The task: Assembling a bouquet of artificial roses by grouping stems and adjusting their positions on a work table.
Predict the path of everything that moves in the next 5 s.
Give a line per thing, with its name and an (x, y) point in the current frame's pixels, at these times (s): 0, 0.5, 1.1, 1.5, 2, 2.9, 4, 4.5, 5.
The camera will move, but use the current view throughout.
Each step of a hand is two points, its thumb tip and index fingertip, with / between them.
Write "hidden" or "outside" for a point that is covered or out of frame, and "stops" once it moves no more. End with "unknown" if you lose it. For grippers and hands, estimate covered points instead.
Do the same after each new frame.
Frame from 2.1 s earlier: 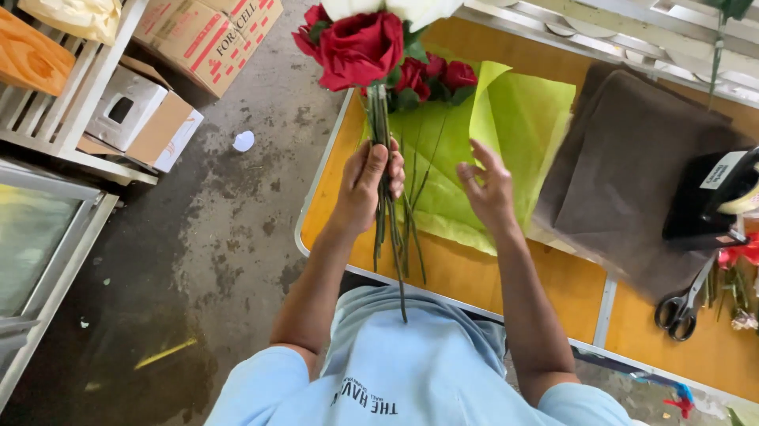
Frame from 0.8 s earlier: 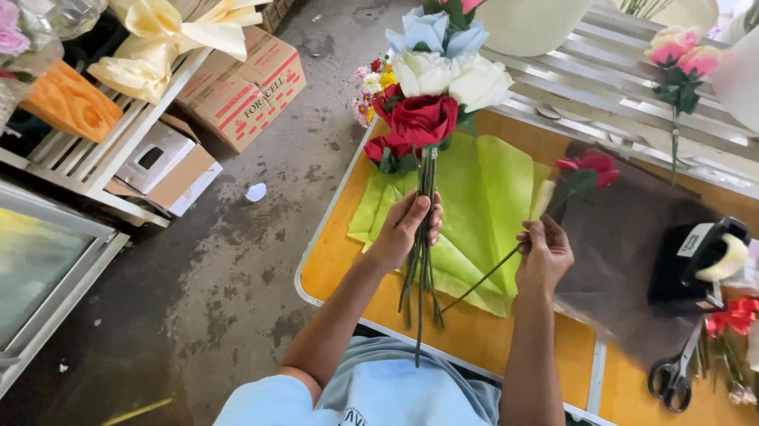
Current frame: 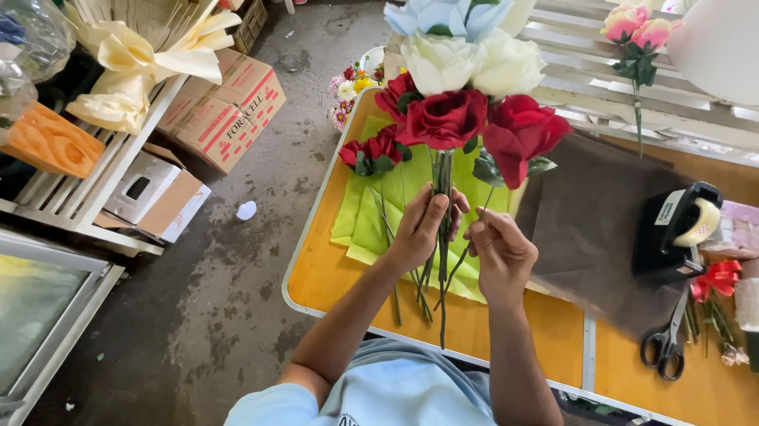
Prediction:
bouquet of red, white and blue artificial roses: (444, 140) (440, 146) (446, 151) (456, 150) (450, 151) (460, 150) (448, 152) (431, 144) (306, 151)
red artificial rose: (519, 140) (501, 139) (506, 139) (522, 136) (508, 133) (510, 138) hidden hidden hidden
left hand: (444, 195)/(459, 199) (438, 197)/(453, 199) (442, 198)/(453, 200) (456, 200)/(461, 201) (448, 204)/(457, 205) (450, 205)/(462, 217) (433, 192)/(445, 196) (415, 192)/(433, 196) (314, 186)/(335, 185)
right hand: (477, 224)/(479, 209) (455, 215)/(462, 199) (454, 201)/(453, 192) (464, 205)/(463, 188) (454, 217)/(458, 186) (478, 180)/(444, 167) (450, 168)/(436, 176) (445, 174)/(427, 187) (400, 212)/(403, 200)

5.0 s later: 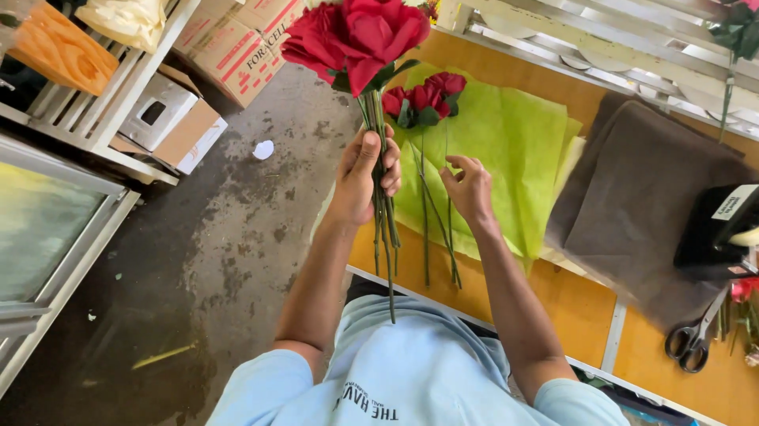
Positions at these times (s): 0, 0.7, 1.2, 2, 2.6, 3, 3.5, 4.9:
bouquet of red, white and blue artificial roses: (368, 90) (394, 92) (446, 84) (472, 59) (491, 66) (500, 73) (502, 78) (519, 81)
red artificial rose: (446, 88) (527, 57) (620, 71) (588, 19) (595, 35) (605, 41) (598, 33) (611, 52)
left hand: (372, 133)/(393, 134) (391, 125)/(412, 128) (433, 131)/(460, 135) (461, 120)/(488, 126) (479, 125)/(505, 129) (487, 128)/(511, 130) (489, 129)/(512, 126) (486, 147)/(514, 151)
right hand: (442, 171)/(447, 158) (508, 158)/(517, 147) (551, 163)/(566, 147) (505, 196)/(519, 173) (503, 189)/(516, 165) (506, 193)/(516, 169) (514, 192)/(515, 169) (531, 124)/(518, 127)

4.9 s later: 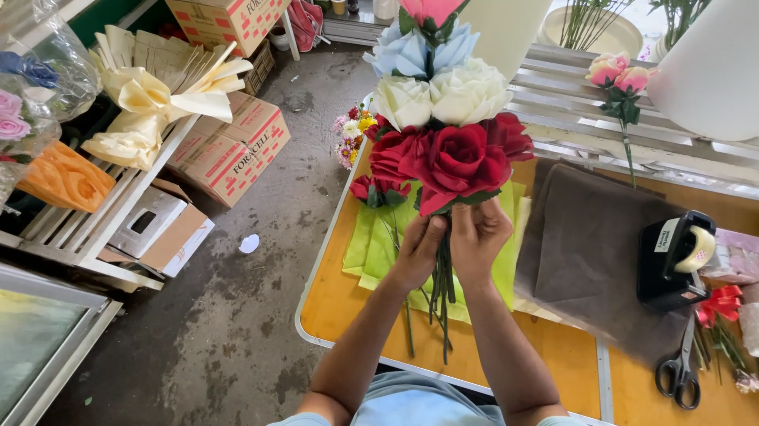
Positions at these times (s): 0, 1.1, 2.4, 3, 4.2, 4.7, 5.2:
bouquet of red, white and blue artificial roses: (448, 166) (468, 152) (471, 159) (453, 155) (311, 190) (330, 182) (371, 159)
red artificial rose: (508, 140) (535, 108) hidden hidden hidden hidden hidden
red artificial rose: (364, 189) (364, 189) (364, 189) (364, 189) (364, 189) (360, 188) (489, 130)
left hand: (435, 218)/(458, 218) (464, 192)/(482, 188) (489, 219)/(485, 212) (463, 218)/(472, 206) (330, 224)/(343, 219) (342, 226)/(357, 221) (387, 210)/(401, 206)
right hand: (466, 196)/(456, 200) (453, 252)/(447, 259) (455, 256)/(452, 263) (438, 262)/(450, 238) (408, 238)/(411, 236) (399, 260)/(403, 255) (461, 263)/(465, 254)

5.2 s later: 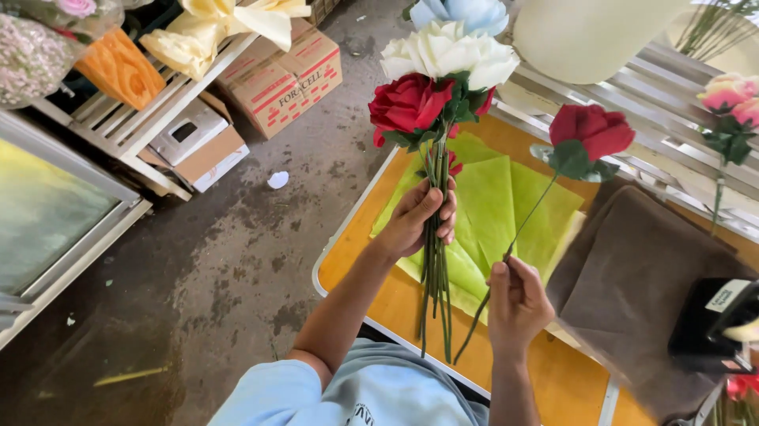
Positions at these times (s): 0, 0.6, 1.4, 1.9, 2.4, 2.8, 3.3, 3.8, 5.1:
bouquet of red, white and blue artificial roses: (436, 133) (469, 143) (515, 134) (516, 136) (524, 128) (518, 129) (516, 129) (540, 162) (590, 181)
red artificial rose: (587, 136) (552, 135) (606, 124) (633, 131) (626, 95) (613, 87) (603, 98) (625, 155) (681, 207)
left hand: (438, 193)/(452, 192) (472, 212)/(482, 206) (512, 196)/(526, 192) (518, 195)/(532, 192) (531, 184)/(544, 175) (522, 178)/(535, 169) (520, 182)/(530, 169) (520, 217)/(527, 215) (534, 239)/(525, 170)
right hand: (498, 268)/(505, 260) (489, 278)/(502, 263) (510, 261)/(523, 250) (525, 265)/(544, 251) (542, 245)/(552, 227) (522, 230)/(529, 210) (514, 227)/(517, 209) (547, 195)/(550, 184) (534, 179)/(530, 214)

